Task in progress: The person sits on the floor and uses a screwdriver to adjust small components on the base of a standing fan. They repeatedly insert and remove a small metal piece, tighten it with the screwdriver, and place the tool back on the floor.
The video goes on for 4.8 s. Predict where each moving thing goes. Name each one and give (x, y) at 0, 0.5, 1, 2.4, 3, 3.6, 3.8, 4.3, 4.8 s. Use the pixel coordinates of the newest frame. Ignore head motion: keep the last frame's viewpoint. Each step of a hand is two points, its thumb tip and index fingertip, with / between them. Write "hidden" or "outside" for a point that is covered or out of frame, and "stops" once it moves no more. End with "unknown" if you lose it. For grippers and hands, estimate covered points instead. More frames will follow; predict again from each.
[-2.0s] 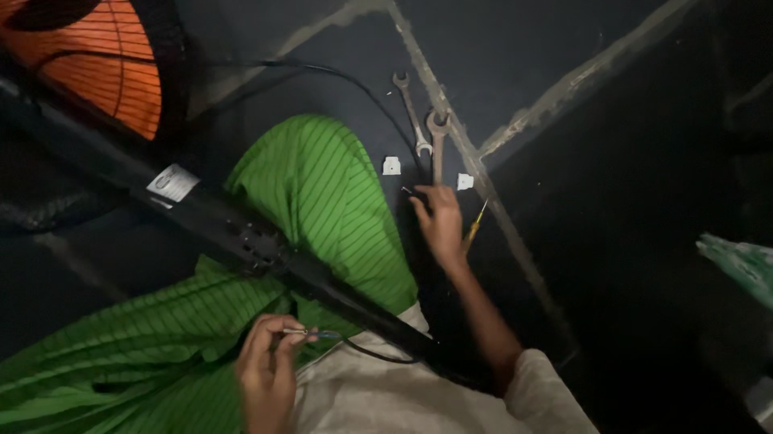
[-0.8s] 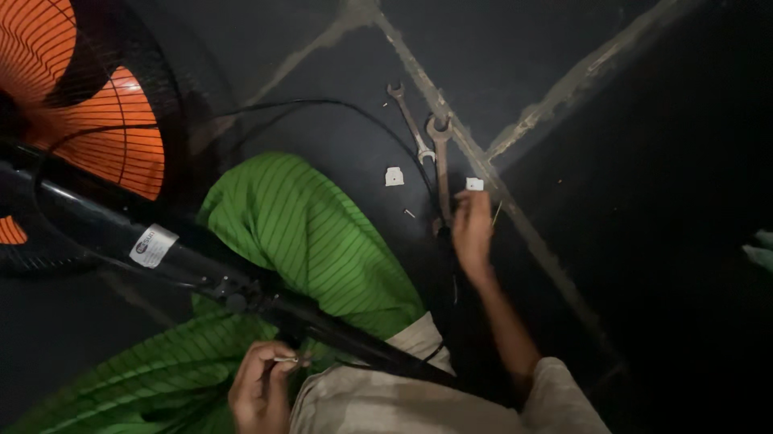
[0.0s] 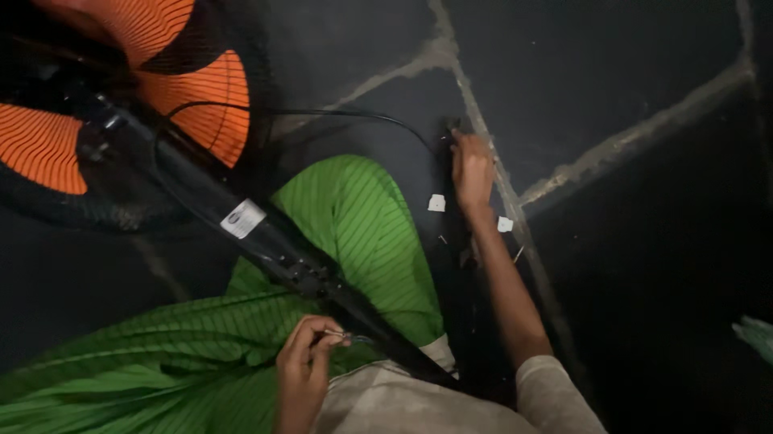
small metal plug pin: (335, 333) (330, 333) (325, 336) (353, 355) (358, 361) (357, 371) stops
black power cord with blue wire end: (365, 340) (356, 339) (351, 341) (374, 364) (375, 370) stops
tiny silver screw: (443, 137) (443, 137) (426, 141) (397, 342) (392, 352) (390, 354) stops
left hand: (333, 331)/(339, 333) (326, 335)/(333, 334) (322, 337)/(328, 335) (345, 354)/(350, 352) (351, 362)/(355, 357) (352, 373)/(351, 367) stops
right hand: (455, 146)/(455, 131) (452, 149)/(450, 139) (436, 150)/(425, 143) (399, 331)/(392, 330) (387, 361)/(384, 356) (382, 369)/(380, 360) (383, 369)/(380, 361) (375, 373)/(370, 364) (388, 367)/(373, 359)

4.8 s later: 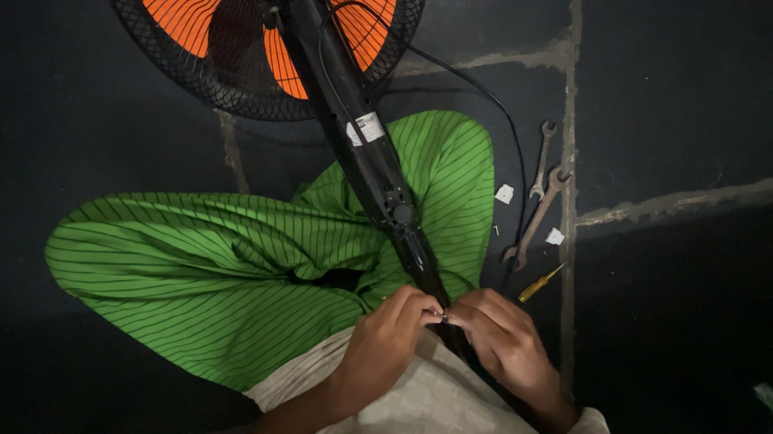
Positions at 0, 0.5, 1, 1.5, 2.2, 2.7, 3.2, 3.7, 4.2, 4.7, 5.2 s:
right hand: (459, 321)/(451, 309) (465, 321)/(453, 310) (450, 321)/(451, 307) (448, 322)/(448, 314) (463, 318)/(459, 316) (459, 323)/(461, 315) (452, 323)/(452, 313) (453, 322)/(460, 309) (448, 321)/(464, 304) (452, 321)/(473, 297) (450, 318)/(465, 303)

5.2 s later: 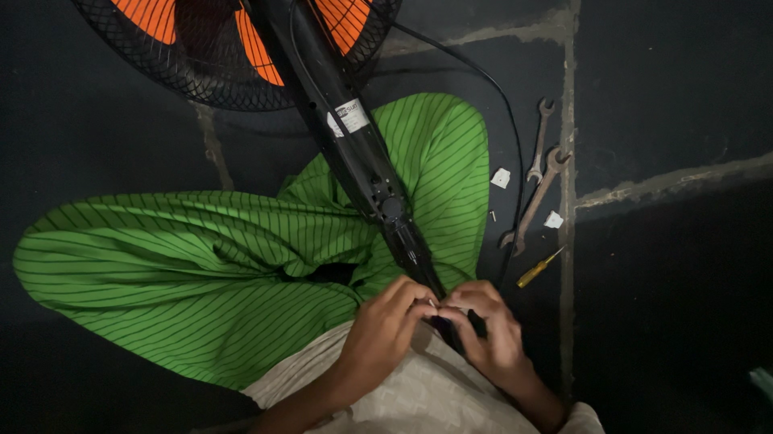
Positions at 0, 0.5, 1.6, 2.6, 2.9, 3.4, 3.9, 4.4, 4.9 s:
small metal plug pin: (432, 303) (429, 303) (431, 301) (415, 285) (409, 285) (417, 270) (748, 302) outside outside
black power cord with blue wire end: (442, 315) (440, 315) (441, 314) (430, 300) (425, 299) (437, 291) outside outside outside
left hand: (426, 306)/(427, 302) (429, 306)/(430, 304) (429, 302)/(430, 302) (412, 287)/(420, 286) (404, 282)/(410, 291) (415, 274)/(422, 279) (758, 314)/(757, 312) outside outside
right hand: (444, 311)/(459, 297) (442, 306)/(456, 295) (439, 301)/(456, 311) (423, 301)/(433, 295) (415, 299)/(422, 295) (437, 302)/(449, 289) outside outside outside

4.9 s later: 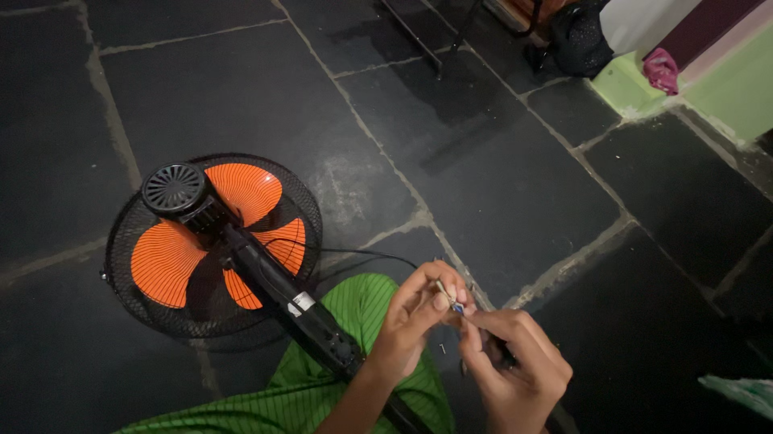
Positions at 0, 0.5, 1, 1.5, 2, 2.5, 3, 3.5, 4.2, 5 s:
small metal plug pin: (444, 292) (439, 301) (420, 288) (415, 292) (416, 296) (415, 296) (419, 304) (417, 308) (411, 310) (407, 310)
black power cord with blue wire end: (464, 313) (467, 326) (444, 323) (438, 331) (439, 333) (438, 325) (445, 329) (448, 335) (443, 339) (433, 337)
left hand: (450, 294)/(456, 293) (443, 307)/(445, 303) (421, 293)/(426, 292) (418, 303)/(417, 304) (422, 306)/(425, 305) (417, 298)/(421, 304) (420, 310)/(425, 308) (422, 313)/(426, 311) (417, 312)/(414, 319) (412, 313)/(417, 315)
right hand: (466, 322)/(474, 313) (461, 327)/(468, 319) (439, 298)/(436, 283) (434, 315)/(427, 298) (436, 317)/(426, 302) (432, 332)/(448, 310) (438, 325)/(446, 314) (436, 328)/(444, 319) (430, 329)/(437, 320) (431, 327)/(421, 309)

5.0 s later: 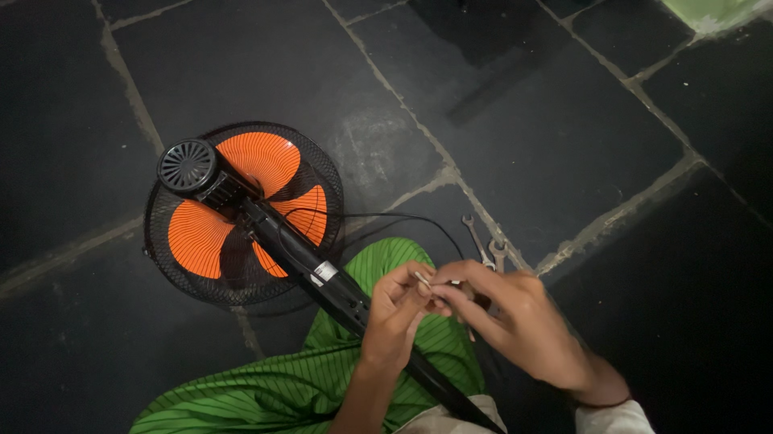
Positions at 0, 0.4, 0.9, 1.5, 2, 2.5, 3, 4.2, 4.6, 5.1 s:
small metal plug pin: (423, 280) (423, 278) (425, 276) (425, 277) (425, 277) (425, 274) (429, 276) (427, 277) (434, 268) (459, 264)
black power cord with blue wire end: (452, 307) (450, 304) (452, 303) (457, 305) (461, 311) (454, 306) (456, 310) (461, 326) (455, 301) (475, 302)
left hand: (428, 283)/(434, 284) (430, 284)/(435, 282) (431, 281)/(435, 282) (428, 279)/(434, 281) (429, 283)/(432, 281) (424, 278)/(431, 278) (432, 286)/(436, 287) (430, 287)/(433, 286) (438, 275)/(434, 268) (467, 276)/(461, 269)
right hand: (445, 298)/(434, 280) (447, 296)/(432, 280) (449, 292)/(433, 276) (453, 280)/(438, 270) (444, 293)/(437, 278) (453, 283)/(438, 270) (444, 293)/(440, 283) (450, 306)/(440, 285) (484, 307)/(486, 280) (470, 315)/(493, 318)

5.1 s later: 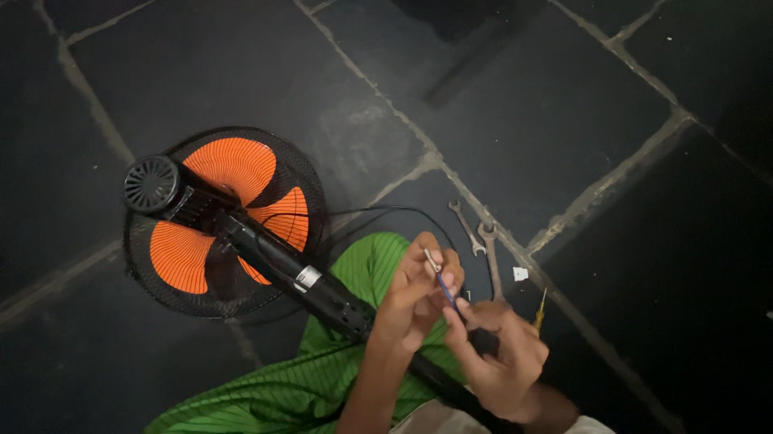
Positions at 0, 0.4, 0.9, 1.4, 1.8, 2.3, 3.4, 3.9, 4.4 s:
yellow screwdriver: (539, 316) (539, 316) (539, 316) (539, 316) (539, 316) (539, 316) (539, 316) (553, 315) (484, 266)
small metal plug pin: (431, 259) (427, 261) (432, 271) (429, 280) (431, 283) (432, 280) (395, 283) (395, 288) (378, 290)
black power cord with blue wire end: (451, 298) (447, 300) (460, 301) (460, 304) (463, 305) (465, 302) (419, 309) (416, 309) (400, 309)
left hand: (440, 271)/(435, 263) (431, 268)/(432, 262) (442, 277)/(438, 271) (425, 278)/(427, 276) (427, 279)/(425, 277) (433, 280)/(426, 275) (398, 291)/(401, 286) (396, 295)/(401, 293) (378, 296)/(387, 295)
right hand: (446, 311)/(470, 313) (441, 314)/(464, 316) (447, 303)/(465, 286) (446, 299)/(457, 287) (446, 298)/(455, 286) (446, 295)/(451, 281) (436, 300)/(436, 287) (539, 309)/(553, 316) (486, 279)/(489, 261)

